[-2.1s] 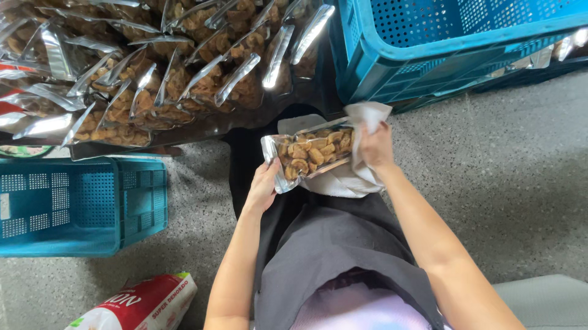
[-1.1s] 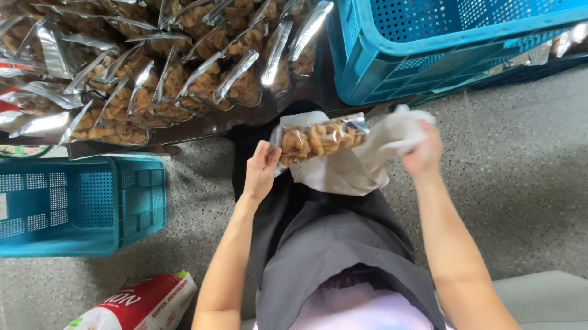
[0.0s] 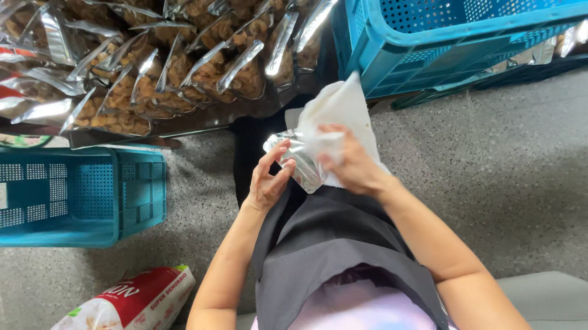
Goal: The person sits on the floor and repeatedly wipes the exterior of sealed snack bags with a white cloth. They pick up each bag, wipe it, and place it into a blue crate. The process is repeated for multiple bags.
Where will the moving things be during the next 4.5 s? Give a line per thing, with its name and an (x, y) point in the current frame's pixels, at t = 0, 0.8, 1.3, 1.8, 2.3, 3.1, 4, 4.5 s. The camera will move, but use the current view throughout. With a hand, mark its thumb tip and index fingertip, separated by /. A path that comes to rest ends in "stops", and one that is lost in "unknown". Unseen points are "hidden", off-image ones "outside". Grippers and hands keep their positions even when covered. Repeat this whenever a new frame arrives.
foil snack bag with clear front: (299, 158) (295, 156) (302, 153) (303, 172) (322, 182) (321, 162) (318, 161) (336, 160)
white cloth: (338, 119) (357, 155) (348, 140) (342, 127) (364, 145) (364, 161) (361, 158) (390, 149)
left hand: (290, 163)/(293, 163) (278, 161)/(279, 157) (282, 164)/(283, 163) (288, 178)/(286, 188) (312, 169)/(312, 167) (327, 125)/(331, 118) (326, 124)/(327, 120) (403, 125)/(407, 96)
right hand: (335, 152)/(330, 141) (402, 160)/(385, 147) (351, 181)/(346, 158) (322, 152)/(315, 142) (407, 131)/(394, 122) (338, 128)/(337, 123) (360, 166)/(358, 164) (432, 116)/(419, 114)

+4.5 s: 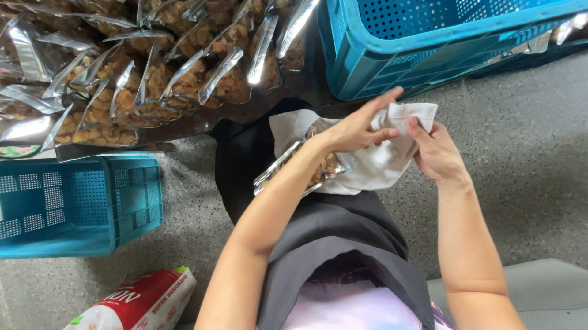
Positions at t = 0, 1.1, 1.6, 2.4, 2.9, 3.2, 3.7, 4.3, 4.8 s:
foil snack bag with clear front: (322, 168) (311, 165) (312, 167) (311, 167) (311, 169) (312, 169) (314, 171) (305, 172) (305, 174)
white cloth: (375, 154) (363, 152) (352, 157) (353, 155) (350, 159) (354, 160) (343, 153) (344, 180) (344, 180)
left hand: (386, 130)/(389, 100) (327, 122)/(319, 118) (331, 128)/(323, 123) (331, 130)/(324, 125) (336, 133)/(321, 125) (330, 131)/(324, 122) (332, 130)/(326, 117) (316, 128)/(316, 126) (317, 131)/(319, 131)
right hand: (415, 119)/(403, 117) (375, 118)/(364, 116) (339, 143)/(336, 131) (341, 132)/(336, 127) (343, 133)/(335, 128) (340, 133)/(337, 130) (338, 149)/(340, 138) (326, 139)/(331, 129) (322, 138)/(329, 121)

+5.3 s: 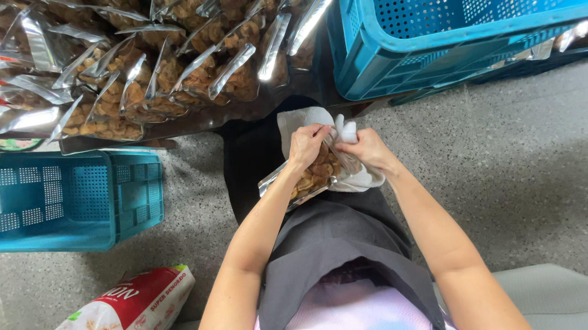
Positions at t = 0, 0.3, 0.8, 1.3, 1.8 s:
white cloth: (351, 163) (353, 143) (346, 129) (355, 163) (370, 156)
right hand: (338, 148)/(341, 146) (340, 153)/(349, 142) (333, 136)/(340, 125) (345, 157)/(348, 155) (382, 158)/(383, 159)

